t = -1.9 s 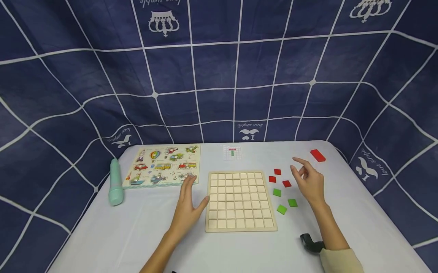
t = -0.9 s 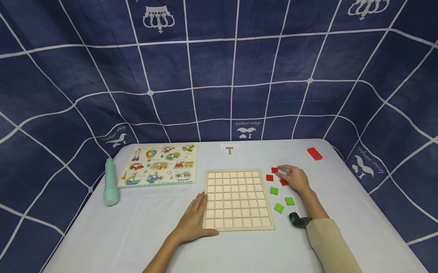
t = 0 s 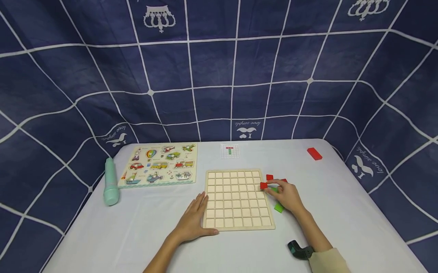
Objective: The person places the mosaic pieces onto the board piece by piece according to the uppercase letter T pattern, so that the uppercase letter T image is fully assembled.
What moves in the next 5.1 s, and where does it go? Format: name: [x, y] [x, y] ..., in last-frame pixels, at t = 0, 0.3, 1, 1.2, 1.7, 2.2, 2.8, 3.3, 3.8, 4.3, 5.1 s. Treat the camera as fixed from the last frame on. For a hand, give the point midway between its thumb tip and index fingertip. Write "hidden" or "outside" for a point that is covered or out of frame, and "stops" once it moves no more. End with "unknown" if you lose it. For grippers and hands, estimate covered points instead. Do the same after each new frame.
red square mosaic tile: [264, 186] [249, 186] [242, 181] stops
red square mosaic tile: [270, 177] [270, 177] [270, 177] [270, 177] [270, 177] [270, 177] [269, 177] [269, 177] [244, 183] [235, 180] [234, 181]
right hand: [265, 189] [249, 188] [242, 182] [242, 183] [253, 180] [272, 178] [271, 180] [270, 180] [244, 185] [235, 181] [234, 182]

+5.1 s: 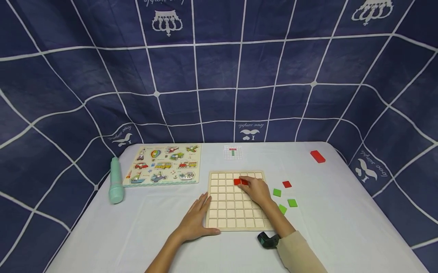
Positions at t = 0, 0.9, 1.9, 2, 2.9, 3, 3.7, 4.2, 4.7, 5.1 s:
red square mosaic tile: [287, 184] [287, 183] [289, 185] [289, 184] [234, 184] [232, 182] stops
right hand: [237, 183] [286, 183] [292, 188] [291, 187] [232, 185] [231, 184] [228, 183] [236, 185] [274, 189] [280, 190]

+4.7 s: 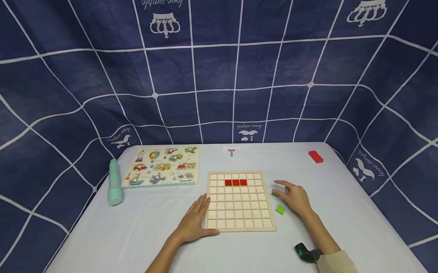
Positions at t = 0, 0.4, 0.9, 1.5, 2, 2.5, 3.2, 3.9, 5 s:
green square mosaic tile: [274, 193] [274, 193] [275, 192] [270, 191] [238, 189] stops
green square mosaic tile: [291, 203] [291, 203] [291, 203] [291, 203] [291, 203] [291, 203] [291, 203] [291, 203] [275, 202]
right hand: [273, 189] [278, 190] [277, 196] [270, 195] [237, 192] [235, 191] [250, 196] [289, 206] [273, 206]

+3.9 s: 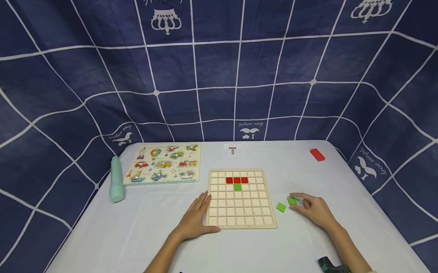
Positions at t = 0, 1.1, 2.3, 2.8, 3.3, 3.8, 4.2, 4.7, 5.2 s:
green square mosaic tile: [292, 201] [276, 200] [238, 194] stops
green square mosaic tile: [281, 207] [281, 207] [281, 207] [281, 207] [281, 207] [281, 207] [281, 206] [279, 204] [244, 203]
right hand: [290, 204] [274, 204] [235, 197] [237, 201] [268, 208] [282, 210] [281, 212] [280, 209] [243, 207]

